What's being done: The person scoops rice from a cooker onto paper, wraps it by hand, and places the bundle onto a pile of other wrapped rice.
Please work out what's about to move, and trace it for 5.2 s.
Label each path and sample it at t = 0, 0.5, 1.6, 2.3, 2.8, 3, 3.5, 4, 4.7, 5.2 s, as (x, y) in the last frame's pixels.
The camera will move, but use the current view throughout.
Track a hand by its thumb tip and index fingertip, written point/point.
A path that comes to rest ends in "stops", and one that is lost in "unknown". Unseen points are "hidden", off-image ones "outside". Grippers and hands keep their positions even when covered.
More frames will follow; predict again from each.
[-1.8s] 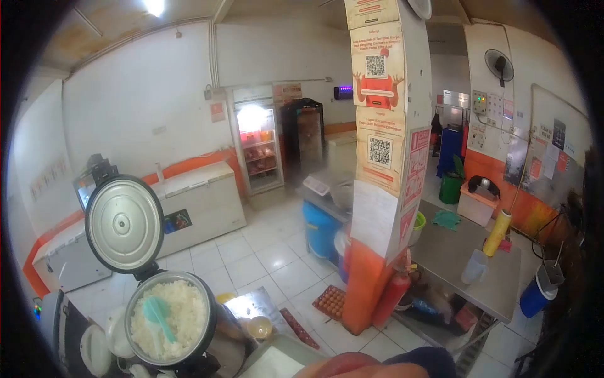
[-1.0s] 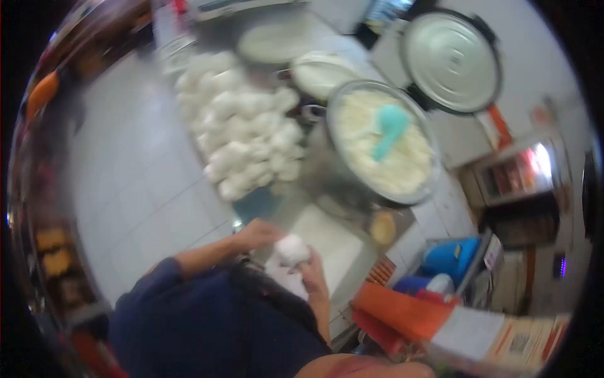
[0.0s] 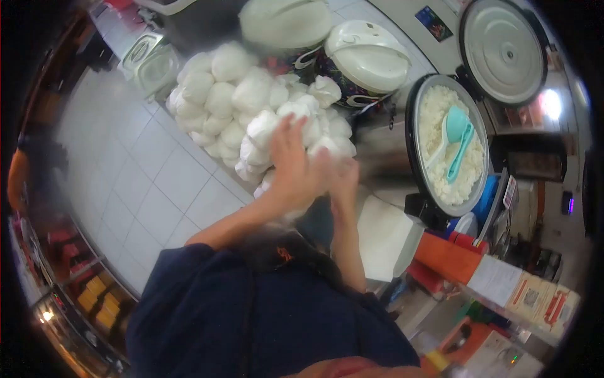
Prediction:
teal rice scoop: (460, 135) (457, 137) (485, 147) (465, 148) (491, 147) (492, 150) (498, 167) (500, 173) (395, 244) hidden
white rice paddle: (441, 146) (441, 146) (453, 124) (466, 128) (498, 142) (502, 157) (514, 166) (493, 157) hidden hidden
round portion of rice: hidden hidden hidden hidden (486, 123) (489, 122) (495, 145) (498, 153) (424, 213) (378, 241)
left hand: (324, 152)/(309, 123) (443, 157)/(442, 147) (441, 143)/(439, 133) (449, 149)/(449, 138) (483, 149)/(472, 144) (490, 169)/(488, 163) (501, 179)/(495, 172) (482, 159)/(472, 155) (371, 265)/(376, 260) (357, 266)/(361, 261)
right hand: (336, 158)/(346, 150) (459, 147)/(475, 144) (497, 155)/(496, 152) (464, 164)/(462, 165) (489, 157)/(486, 156) (486, 164)/(477, 165) (492, 179)/(491, 180) (496, 183)/(493, 184) (395, 260)/(407, 247) (483, 239)/(497, 231)

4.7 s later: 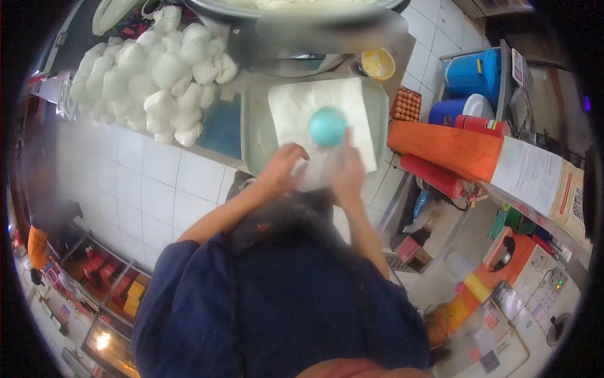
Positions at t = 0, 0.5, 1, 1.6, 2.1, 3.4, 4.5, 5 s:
round portion of rice: (339, 66) (317, 135) (317, 135) (317, 135) hidden hidden hidden hidden
left hand: (303, 168)/(306, 158) (285, 174)/(290, 166) (285, 171)/(285, 170) (293, 150)/(291, 145) (302, 114)/(297, 108) (295, 108)/(310, 99) (322, 139)/(327, 126) (316, 131)/(319, 116)
right hand: (338, 153)/(348, 129) (388, 9)/outside (326, 184)/(327, 179) (344, 166)/(346, 162) (353, 105)/(360, 101) (346, 110)/(342, 106) (334, 119)/(334, 114) (339, 114)/(335, 112)

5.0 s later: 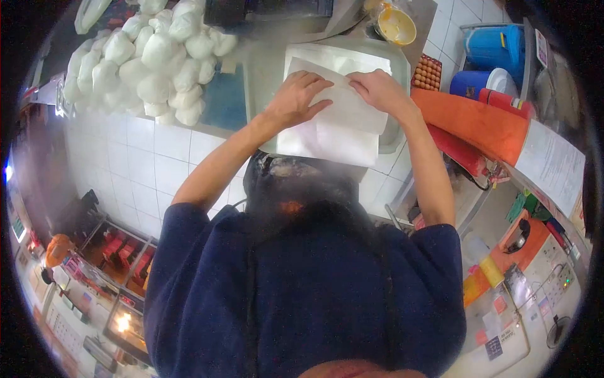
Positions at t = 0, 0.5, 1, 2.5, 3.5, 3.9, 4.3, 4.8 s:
white rice wrapping paper: (340, 99) (336, 104) (330, 103) (332, 101) (142, 133) (115, 49) hidden hidden
left hand: (328, 101)/(331, 84) (318, 153)/(323, 147) (320, 123)/(332, 111) (325, 98)/(327, 88) (149, 157)/(144, 124) (164, 55)/(130, 38) unknown
right hand: (355, 82)/(350, 79) (350, 87)/(346, 82) (344, 119)/(335, 107) (344, 101)/(330, 88) (147, 123)/(139, 85) unknown

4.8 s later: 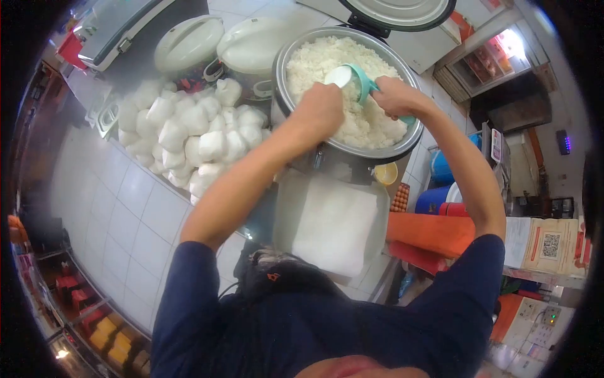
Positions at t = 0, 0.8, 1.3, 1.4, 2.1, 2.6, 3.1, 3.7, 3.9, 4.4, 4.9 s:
teal rice scoop: (364, 87) (399, 81) (388, 223) (335, 232) hidden hidden hidden hidden hidden hidden hidden
white rice paddle: (337, 78) (380, 65) hidden hidden hidden hidden hidden hidden hidden hidden hidden
white rice wrapping paper: (335, 225) (335, 225) (335, 225) (335, 225) (335, 225) (334, 229) (337, 230) (335, 228) (333, 231) (332, 234) (331, 243)
round portion of rice: hidden (404, 68) (375, 223) (368, 225) (331, 233) (331, 233) (331, 233) (331, 233) hidden hidden hidden
left hand: (330, 104)/(327, 105) (370, 84)/(367, 85) (294, 138)/(287, 130) (300, 203)/(302, 197) (315, 341)/(325, 344) (296, 258)/(302, 249) (300, 250)/(302, 247) (308, 232)/(307, 230) (316, 218)/(314, 212) (318, 249)/(334, 243) (320, 258)/(328, 253)
right hand: (379, 94)/(385, 99) (399, 98)/(399, 99) (383, 240)/(406, 221) (347, 251)/(350, 235) (360, 235)/(361, 229) (334, 274)/(337, 267) (340, 267)/(344, 258) (355, 256)/(351, 254) (358, 245)/(361, 248) (348, 219)/(350, 208) (336, 254)/(336, 244)

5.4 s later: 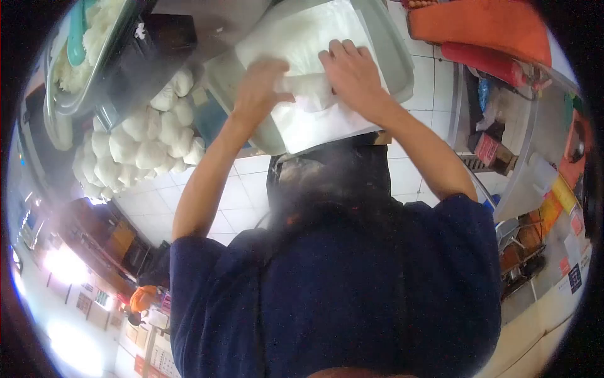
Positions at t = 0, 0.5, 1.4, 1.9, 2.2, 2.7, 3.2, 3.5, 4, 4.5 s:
white rice wrapping paper: (310, 90) (315, 99) (156, 180) (113, 201) (95, 109) (65, 165) hidden hidden hidden hidden
left hand: (290, 92)/(285, 83) (290, 106)/(290, 101) (166, 176)/(167, 159) (123, 206)/(112, 179) (80, 203)/(77, 185) (86, 190)/(83, 183) unknown
right hand: (331, 72)/(334, 67) (341, 98)/(337, 87) (162, 197)/(152, 182) (122, 218)/(109, 201) (86, 119)/(89, 93) (67, 160)/(64, 148) unknown

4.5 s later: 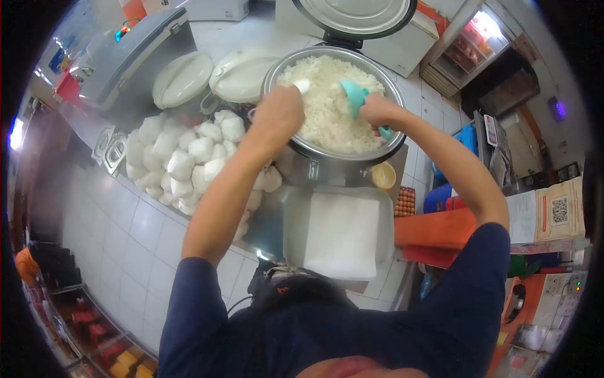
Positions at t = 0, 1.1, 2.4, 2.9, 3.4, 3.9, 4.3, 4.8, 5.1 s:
teal rice scoop: (358, 99) (385, 91) (382, 221) (415, 154) hidden hidden hidden hidden hidden
white rice paddle: (299, 88) (368, 94) (329, 126) hidden hidden hidden hidden hidden hidden
round portion of rice: hidden (378, 77) hidden (344, 239) (344, 239) (344, 239) (344, 239) hidden hidden
left hand: (294, 103)/(289, 105) (356, 107)/(350, 113) (319, 160)/(322, 152) (323, 278)/(324, 270) (324, 278)/(323, 274) (331, 267)/(331, 264) (312, 266)/(319, 259) (321, 229)/(314, 232) (338, 258)/(345, 251)
right hand: (366, 109)/(368, 114) (378, 96)/(386, 100) (384, 235)/(398, 220) (408, 147)/(423, 125) (354, 280)/(354, 274) (360, 277)/(361, 271) (367, 276)/(366, 270) (369, 245)/(369, 245) (352, 216)/(355, 208)

